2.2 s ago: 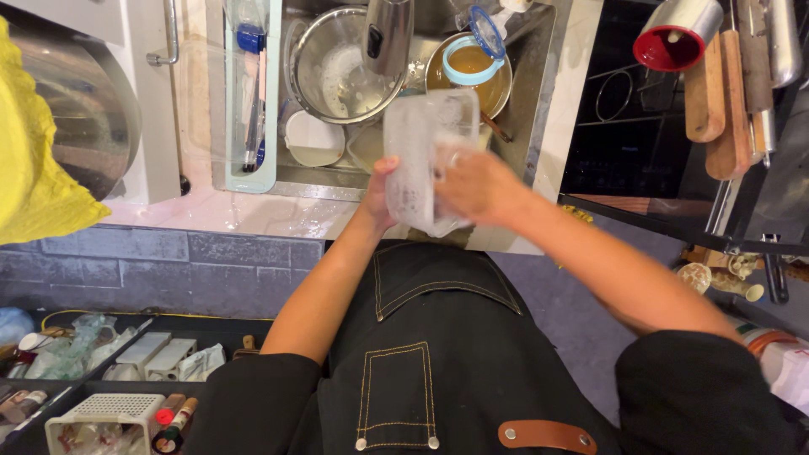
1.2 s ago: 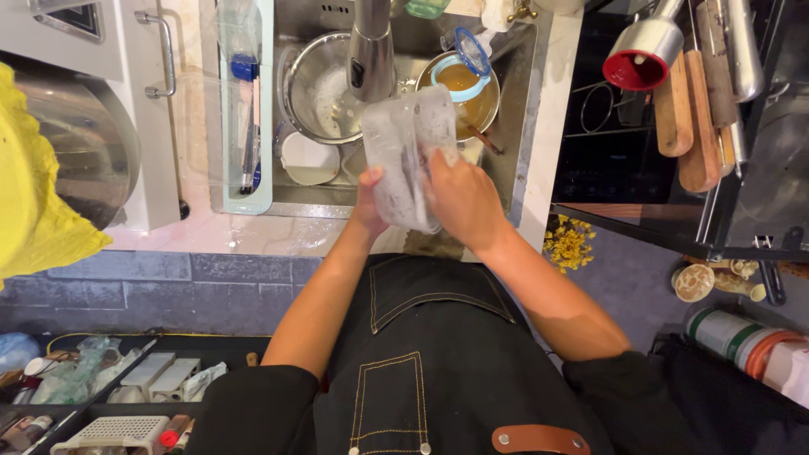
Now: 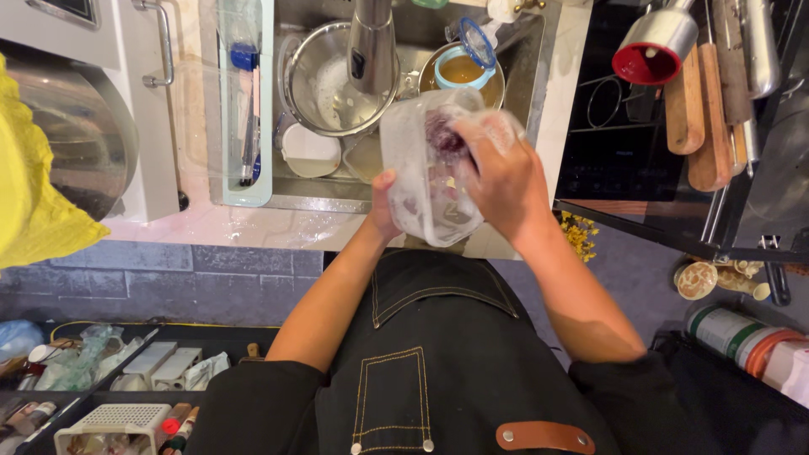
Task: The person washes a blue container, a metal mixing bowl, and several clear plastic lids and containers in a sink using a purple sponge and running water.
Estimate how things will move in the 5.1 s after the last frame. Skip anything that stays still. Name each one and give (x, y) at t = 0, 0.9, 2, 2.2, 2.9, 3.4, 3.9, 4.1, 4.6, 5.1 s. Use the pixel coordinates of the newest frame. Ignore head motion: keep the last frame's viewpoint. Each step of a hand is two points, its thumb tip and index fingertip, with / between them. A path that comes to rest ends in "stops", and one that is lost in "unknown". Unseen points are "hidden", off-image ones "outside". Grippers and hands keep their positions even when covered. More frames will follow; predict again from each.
large clear rectangular plastic container: (432, 167) (443, 172) (448, 174) (436, 180) (423, 173) (421, 152) (428, 130) (451, 149) (457, 176) (438, 93)
purple scrubbing sponge: (444, 133) (455, 157) (422, 195) (445, 195) (445, 175) (446, 160) (484, 165) (512, 115) (495, 119) (436, 124)
left hand: (391, 173)/(441, 166) (425, 190)/(424, 112) (408, 169)/(442, 157) (399, 182)/(425, 149) (382, 167)/(414, 143) (375, 138)/(423, 128) (412, 134)/(413, 123) (464, 181)/(464, 156) (472, 203)/(463, 192) (460, 138)/(451, 122)
right hand: (465, 163)/(461, 135) (496, 137)/(450, 129) (420, 210)/(403, 195) (436, 222)/(432, 204) (415, 183)/(405, 162) (446, 174)/(433, 141) (484, 163)/(491, 129) (486, 132)/(498, 94) (504, 101)/(481, 104) (461, 131)/(436, 129)

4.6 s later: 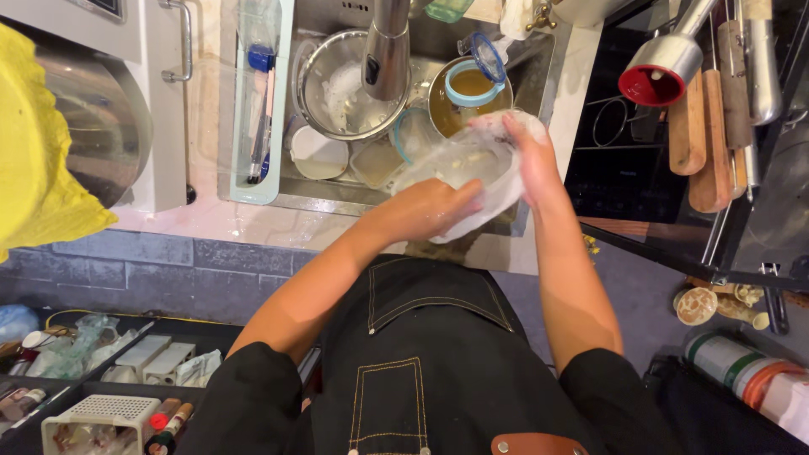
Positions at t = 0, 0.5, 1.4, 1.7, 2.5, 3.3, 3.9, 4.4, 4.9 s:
large clear rectangular plastic container: (461, 185) (448, 104) (341, 88) stops
purple scrubbing sponge: (502, 131) (444, 134) (470, 153) (464, 135) hidden (449, 114) (460, 123) (483, 184) (489, 134)
white plastic lid: (319, 152) (319, 152) (319, 152) (321, 144) (351, 83) (429, 132) (426, 128) (431, 135) (453, 161)
left hand: (475, 212)/(467, 201) (466, 148)/(458, 132) (313, 132)/(291, 131) (323, 134)/(294, 130) (351, 116)/(338, 90) (417, 151)/(409, 120) (415, 160)/(403, 125) (401, 132)/(387, 119) (445, 144)/(437, 137)
right hand: (512, 115)/(488, 117) (467, 142)/(443, 139) (497, 132)/(470, 131) (467, 121)/(467, 109) (433, 38)/outside (433, 103)/(434, 99) (440, 126)/(449, 84) (509, 166)/(489, 158) (456, 172)/(480, 138)

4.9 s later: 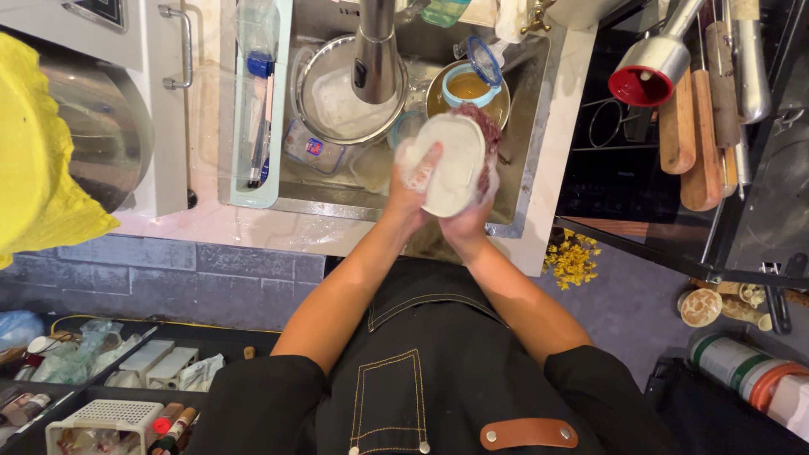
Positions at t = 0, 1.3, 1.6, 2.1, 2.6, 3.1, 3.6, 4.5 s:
purple scrubbing sponge: (484, 136) (464, 146) (463, 157) (466, 173) (428, 181) (438, 163) (451, 151) (495, 157)
white plastic lid: (449, 163) (344, 100) stops
clear rectangular lid with dark blue seal and label: (315, 147) hidden (305, 139) (310, 150) (310, 151) (428, 158) (459, 160) (437, 149)
left hand: (441, 147)/(433, 140) (329, 127)/(329, 132) (320, 138)/(299, 125) (312, 148)/(299, 113) (311, 155)/(298, 147) (419, 185)/(416, 155) (429, 195)/(430, 150) (419, 146)/(408, 136)
right hand: (451, 174)/(475, 141) (464, 149)/(453, 135) (476, 155)/(465, 142) (481, 166)/(466, 153) (438, 177)/(435, 161) (434, 157)/(434, 137) (440, 152)/(446, 117) (508, 159)/(505, 133)

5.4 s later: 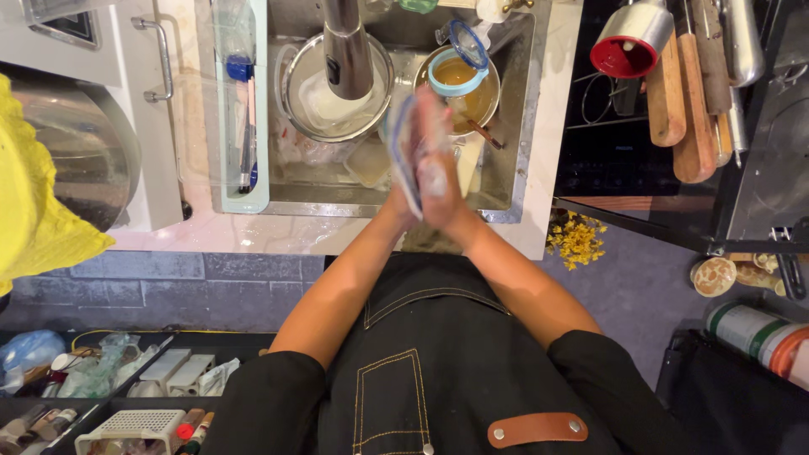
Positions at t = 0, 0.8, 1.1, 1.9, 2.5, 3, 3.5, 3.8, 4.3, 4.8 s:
purple scrubbing sponge: hidden (449, 122) (458, 109) (456, 139) (476, 149) (478, 162) (402, 179) (439, 156) (422, 143) (436, 156)
clear rectangular lid with dark blue seal and label: (406, 154) (442, 147) (443, 153) (352, 101) (323, 81) stops
round clear lid with light blue rim: (400, 126) (400, 126) (400, 126) (400, 126) (400, 126) (403, 132) (435, 148) (444, 168) (471, 136) (446, 152)
left hand: (415, 144)/(420, 101) (432, 161)/(426, 138) (414, 167)/(414, 158) (329, 103)/(332, 97) (394, 144)/(382, 146) (401, 136)/(393, 130) (406, 176)/(389, 141) (420, 174)/(414, 143) (423, 167)/(407, 122) (421, 153)/(417, 124)
right hand: (430, 160)/(434, 102) (448, 116)/(454, 72) (453, 89)/(451, 83) (477, 116)/(462, 115) (502, 121)/(470, 124) (499, 141)/(476, 142) (403, 168)/(400, 156) (439, 136)/(440, 125) (433, 151)/(444, 102) (428, 152)/(437, 128)

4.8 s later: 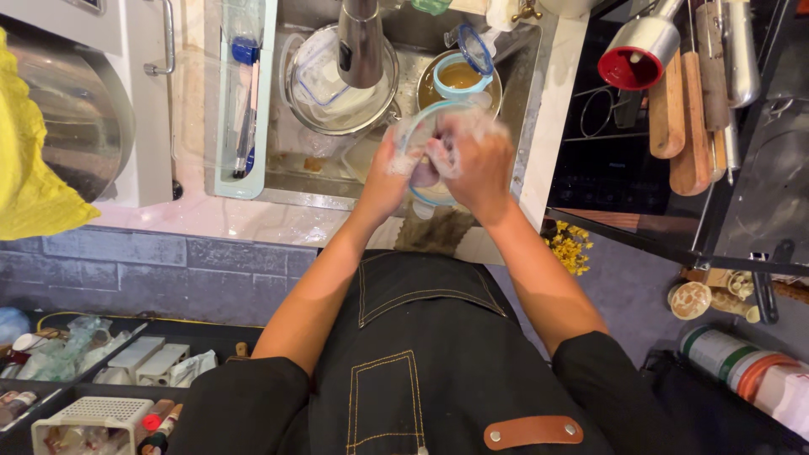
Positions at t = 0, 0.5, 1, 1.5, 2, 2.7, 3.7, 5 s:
purple scrubbing sponge: (436, 154) (438, 150) (425, 149) (413, 147) (485, 142) (430, 176) (470, 169) (443, 155)
round clear lid with light blue rim: (445, 152) (443, 145) (476, 151) (447, 117) (471, 160) (407, 120) (337, 96) (337, 96)
small clear rectangular plastic container: (363, 158) (363, 158) (363, 158) (363, 158) (363, 158) (363, 158) (369, 138) (455, 132)
left hand: (421, 151)/(418, 122) (418, 148)/(422, 126) (435, 169)/(438, 130) (403, 128)/(403, 103) (447, 146)/(436, 119) (389, 118)/(387, 118) (386, 156)/(385, 158) (437, 176)/(436, 154)
right hand: (428, 149)/(439, 126) (442, 147)/(436, 113) (442, 133)/(437, 94) (408, 166)/(407, 132) (495, 154)/(493, 110) (450, 141)/(426, 129) (475, 156)/(463, 152) (433, 162)/(430, 142)

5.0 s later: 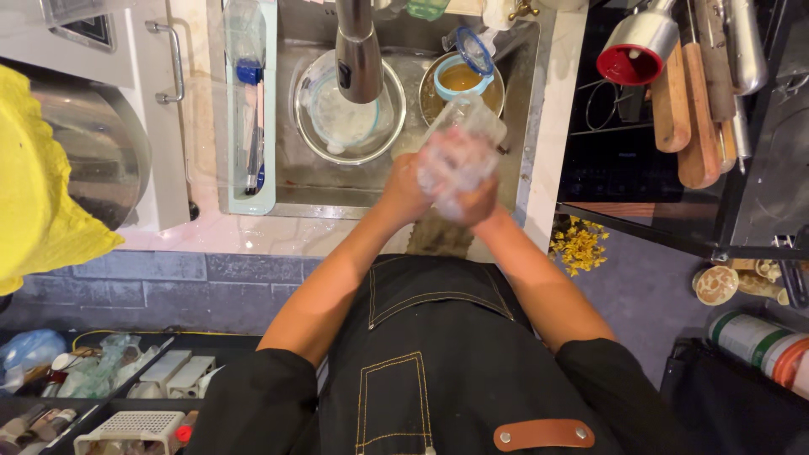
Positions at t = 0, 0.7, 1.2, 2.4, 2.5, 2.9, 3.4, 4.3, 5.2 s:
purple scrubbing sponge: (453, 162) (431, 182) (466, 143) (453, 110) (466, 117) (419, 166) (420, 176) hidden (420, 269)
small clear rectangular plastic container: (463, 142) (450, 141) (441, 167) (411, 155) (395, 148) (370, 164) (364, 187) (590, 276) (437, 390)
left hand: (448, 182)/(445, 160) (405, 133)/(408, 143) (397, 137)/(408, 141) (376, 158)/(408, 119) (372, 158)/(406, 119) (413, 174)/(404, 120) (411, 157)/(419, 118) (450, 215)/(476, 219) (391, 213)/(421, 231)
right hand: (443, 169)/(438, 150) (421, 176)/(420, 174) (476, 129)/(462, 117) (430, 119)/(443, 81) (446, 122)/(468, 81) (410, 181)/(405, 160) (434, 169)/(419, 152) (469, 254)/(474, 235) (399, 296)/(405, 285)

